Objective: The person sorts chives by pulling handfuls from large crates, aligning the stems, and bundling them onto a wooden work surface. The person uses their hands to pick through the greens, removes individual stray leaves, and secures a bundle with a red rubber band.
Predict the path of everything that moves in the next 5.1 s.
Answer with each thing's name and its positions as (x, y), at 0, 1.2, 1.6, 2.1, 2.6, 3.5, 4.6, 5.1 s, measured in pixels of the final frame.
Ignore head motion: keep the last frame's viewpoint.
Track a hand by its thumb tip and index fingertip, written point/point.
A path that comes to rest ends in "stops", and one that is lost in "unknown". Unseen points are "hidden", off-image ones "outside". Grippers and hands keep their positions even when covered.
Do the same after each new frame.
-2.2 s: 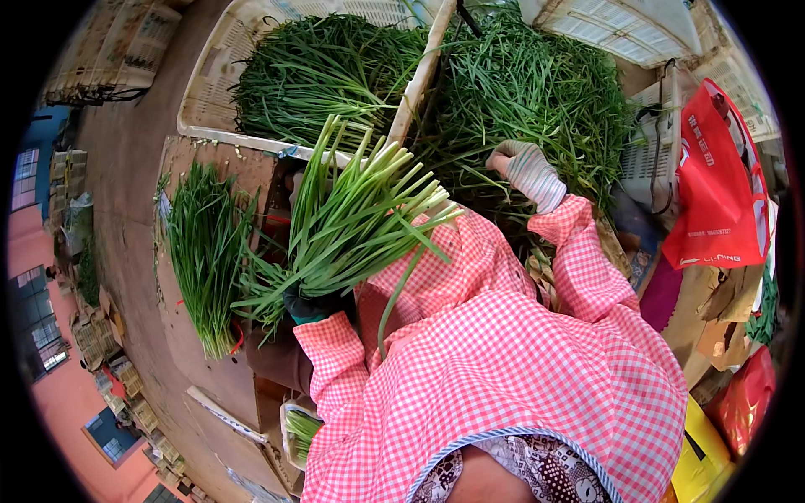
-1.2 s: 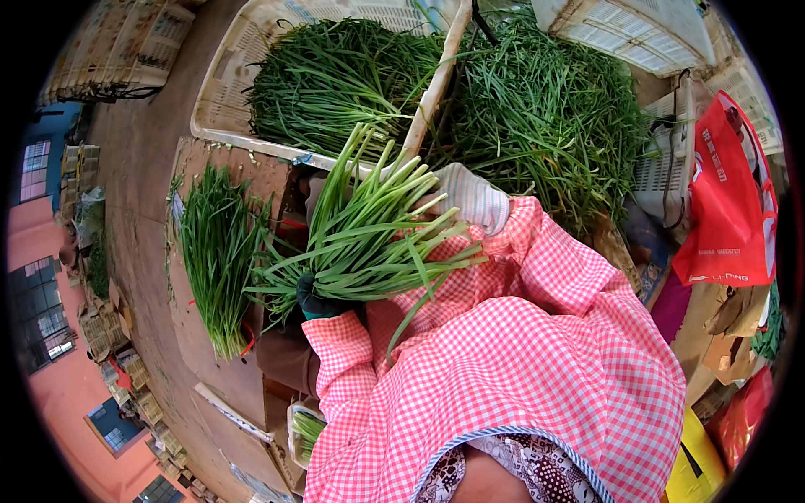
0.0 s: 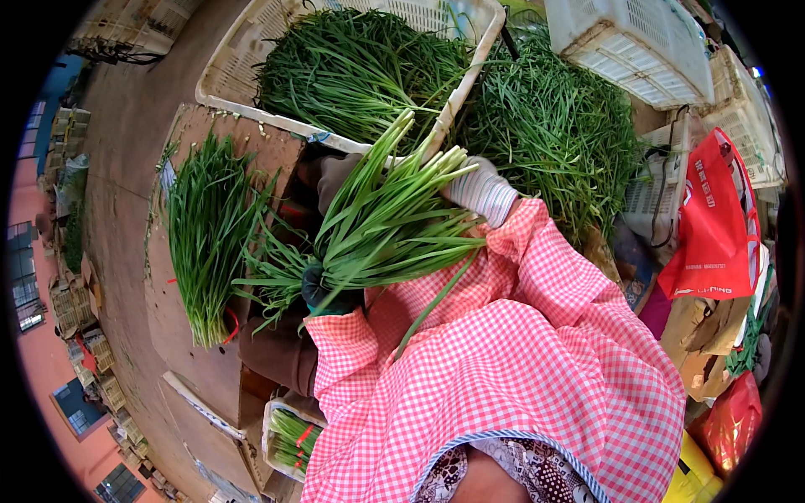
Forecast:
left hand: (312, 267)/(326, 243) (312, 266)/(327, 241) (315, 270)/(328, 241) (314, 268)/(327, 241) (317, 270)/(330, 243) (324, 285)/(329, 260) stops
right hand: (449, 182)/(446, 179) (462, 191)/(463, 184) (585, 185)/(593, 177) (458, 228)/(442, 217) (600, 169)/(595, 167) (514, 173)/(510, 173) (482, 202)/(479, 197) (480, 215)/(474, 195)

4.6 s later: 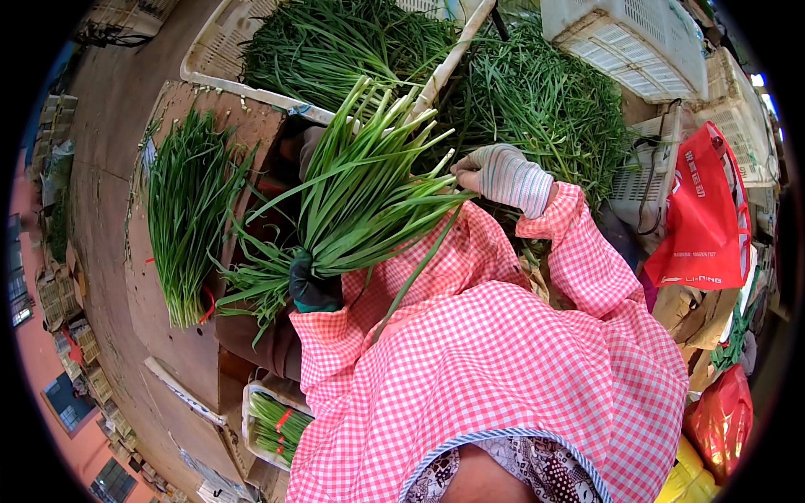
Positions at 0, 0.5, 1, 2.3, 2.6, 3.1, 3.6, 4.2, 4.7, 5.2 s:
handful of green chives: (358, 204) (360, 203) (360, 203) (364, 210) (369, 205) (377, 202) (369, 203) stops
left hand: (302, 259)/(308, 233) (301, 258)/(310, 236) (306, 259)/(311, 237) (316, 269)/(315, 247) (326, 268)/(323, 250) (335, 263)/(334, 244) (317, 264)/(319, 241) (312, 266)/(314, 243) (307, 260)/(309, 241) (305, 261)/(310, 240)
right hand: (464, 177)/(461, 172) (462, 190)/(456, 171) (451, 194)/(443, 184) (429, 201)/(429, 179) (450, 181)/(442, 152) (529, 142)/(522, 110) (512, 160)/(510, 153) (501, 168)/(502, 164) (433, 198)/(437, 186) (491, 145)/(494, 141)

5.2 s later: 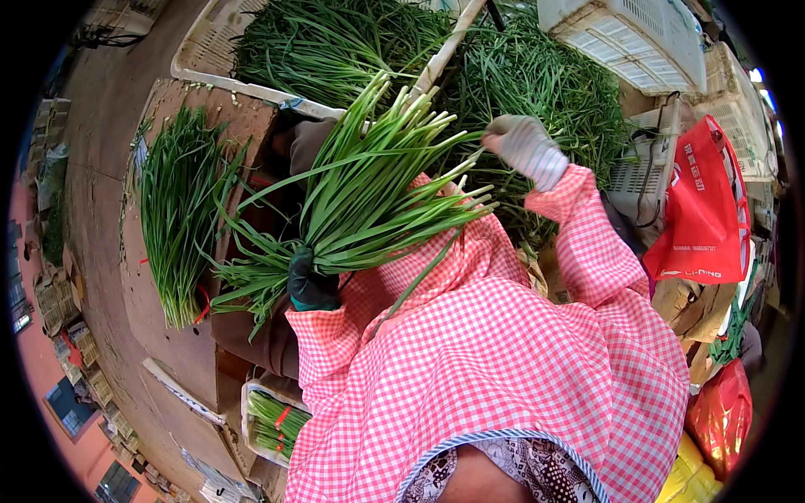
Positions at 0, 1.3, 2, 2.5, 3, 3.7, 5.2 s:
handful of green chives: (358, 199) (361, 194) (355, 193) (355, 190) (354, 190) (296, 222) (259, 171)
left hand: (299, 257)/(304, 236) (294, 238)/(305, 217) (297, 233)/(307, 215) (294, 233)/(305, 212) (292, 234)/(302, 214) (250, 219)/(263, 186) (306, 215)/(325, 191)
right hand: (486, 137)/(489, 133) (561, 187)/(563, 169) (505, 207)/(507, 215) (475, 191)/(467, 177) (472, 184)/(461, 181) (309, 190)/(286, 131) (278, 110)/(282, 106)

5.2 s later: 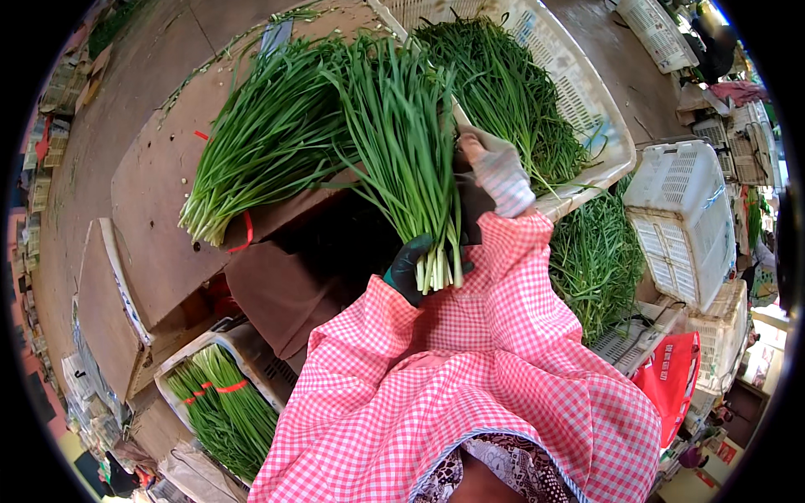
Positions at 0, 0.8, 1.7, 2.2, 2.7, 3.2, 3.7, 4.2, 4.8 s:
handful of green chives: (405, 163) (417, 161) (425, 168) (430, 171) (434, 176) (435, 172) (439, 174) (440, 172) (443, 180)
left hand: (422, 237)/(448, 229) (443, 246)/(452, 247) (450, 251)/(457, 246) (465, 255)/(466, 245) (422, 234)/(462, 236) (453, 244)/(461, 239) (465, 251)/(463, 243) (477, 261)/(463, 234) (472, 270)/(476, 256)
right hand: (468, 136)/(463, 131) (444, 231)/(461, 190) (445, 226)/(449, 192) (465, 234)/(464, 231) (462, 209)/(459, 215) (466, 251)/(465, 225) (599, 255)/(599, 254) (457, 260)/(478, 247) (482, 252)/(481, 249)

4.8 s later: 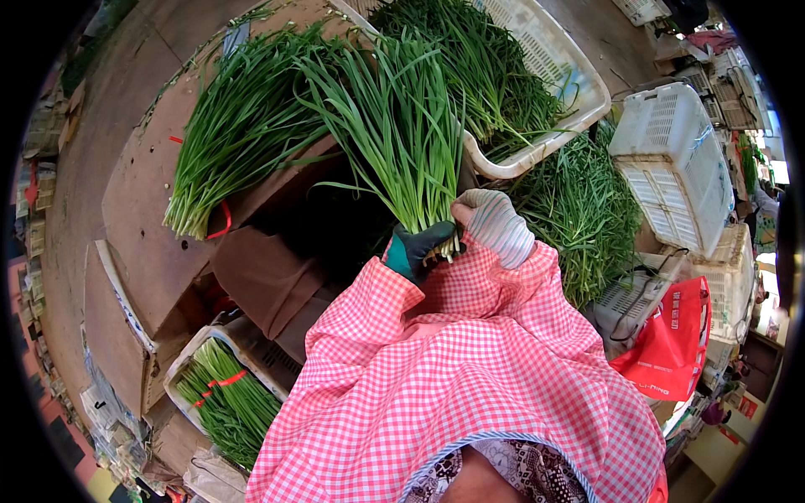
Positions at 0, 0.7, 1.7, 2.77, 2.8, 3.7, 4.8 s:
handful of green chives: (405, 141) (401, 143) (406, 131) (402, 135) (402, 135) (412, 122) (409, 138)
left hand: (447, 225)/(451, 212) (435, 218)/(441, 205) (451, 207)/(452, 200) (416, 205)/(446, 201) (421, 207)/(449, 203) (448, 206)/(450, 197) (421, 205)/(441, 201)
right hand: (456, 207)/(456, 206) (446, 226)/(449, 222) (405, 217)/(425, 204) (438, 191)/(439, 193) (436, 192)/(437, 194) (406, 216)/(422, 205) (577, 167)/(572, 159)

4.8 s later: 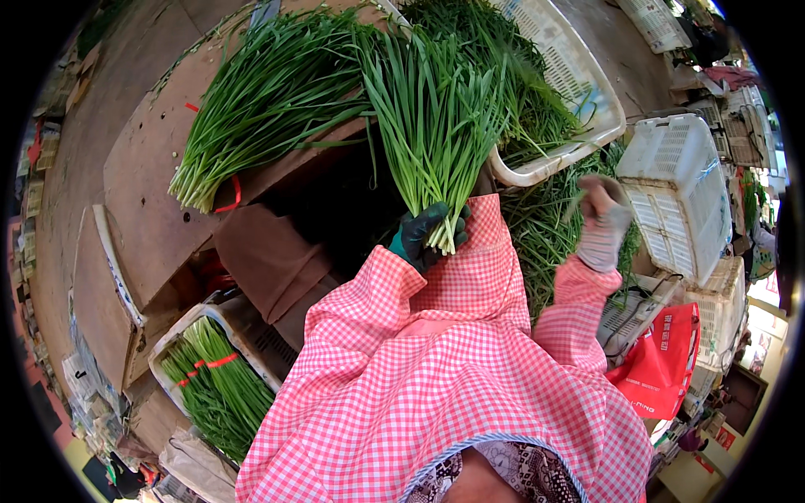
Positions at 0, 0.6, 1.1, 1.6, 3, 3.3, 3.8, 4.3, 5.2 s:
handful of green chives: (431, 136) (435, 119) (485, 147) (475, 147) hidden hidden hidden hidden hidden
large bundle of aligned chives: (262, 101) (262, 101) (262, 101) (262, 101) (262, 101) (262, 101) (262, 101) (273, 96) (290, 79)
red band: (237, 194) (237, 194) (237, 194) (237, 194) (251, 179) (258, 181) (248, 183) (257, 156) (195, 118)
left hand: (437, 203)/(455, 201) (451, 215)/(439, 188) (454, 230)/(443, 167) (422, 196)/(426, 169) (216, 222)/(177, 193) (184, 233)/(187, 221) (204, 135)/(176, 130) (256, 189)/(215, 149) (251, 189)/(229, 138)
right hand: (591, 183)/(586, 175) (441, 212)/(444, 201) (442, 214)/(439, 206) (445, 196)/(437, 202) (260, 188)/(269, 185) (266, 191)/(276, 184) (254, 194)/(266, 191) (264, 173)/(266, 172) (250, 179)/(245, 175)

